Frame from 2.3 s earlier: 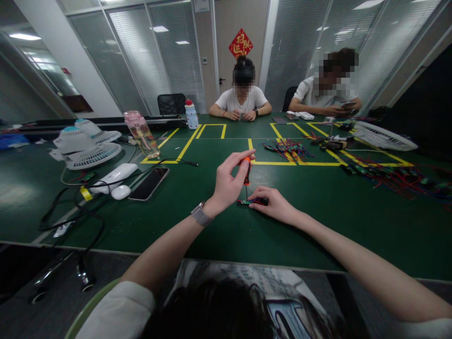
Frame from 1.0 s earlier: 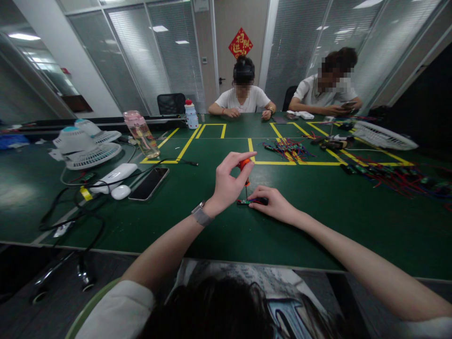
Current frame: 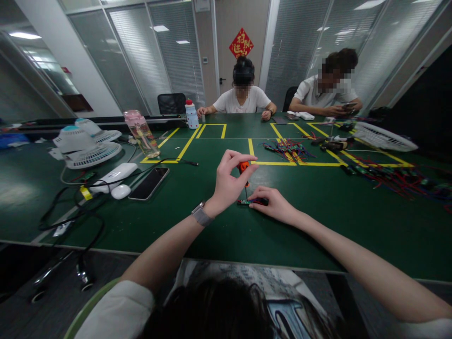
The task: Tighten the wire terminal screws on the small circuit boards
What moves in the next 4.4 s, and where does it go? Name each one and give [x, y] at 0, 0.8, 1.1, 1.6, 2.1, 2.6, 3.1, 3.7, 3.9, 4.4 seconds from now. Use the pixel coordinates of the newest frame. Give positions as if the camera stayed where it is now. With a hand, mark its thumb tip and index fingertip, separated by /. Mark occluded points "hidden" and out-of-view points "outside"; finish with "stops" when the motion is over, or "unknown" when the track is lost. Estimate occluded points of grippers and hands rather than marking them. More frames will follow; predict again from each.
left hand: [256, 165]/[257, 160] [253, 164]/[260, 155] [247, 162]/[260, 153] [245, 161]/[258, 151] [248, 163]/[260, 161] [250, 164]/[260, 157] [254, 166]/[260, 160] [249, 163]/[261, 156] stops

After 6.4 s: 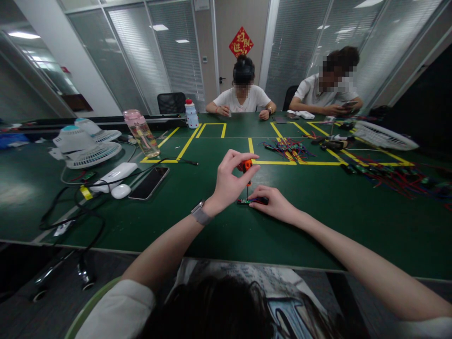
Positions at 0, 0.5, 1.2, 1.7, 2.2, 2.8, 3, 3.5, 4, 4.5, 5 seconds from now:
left hand: [258, 166]/[258, 159] [256, 165]/[259, 159] [254, 164]/[260, 158] [255, 164]/[258, 161] [254, 163]/[256, 157] [254, 164]/[256, 158] [244, 160]/[256, 151] [245, 161]/[258, 151] [247, 160]/[258, 152] [246, 161]/[258, 152] [251, 162]/[261, 156]

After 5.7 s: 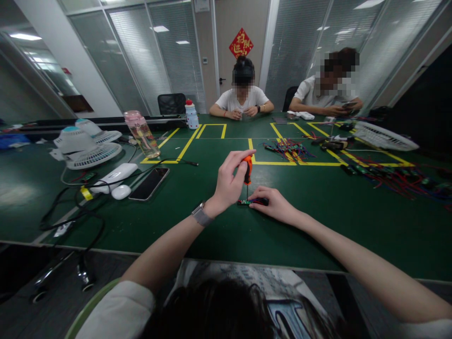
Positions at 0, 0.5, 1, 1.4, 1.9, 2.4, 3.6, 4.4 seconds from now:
left hand: [245, 161]/[257, 154] [247, 161]/[257, 153] [253, 164]/[259, 156] [253, 165]/[258, 158] [254, 165]/[259, 160] [252, 163]/[259, 154] [255, 165]/[258, 156] [244, 158]/[242, 149]

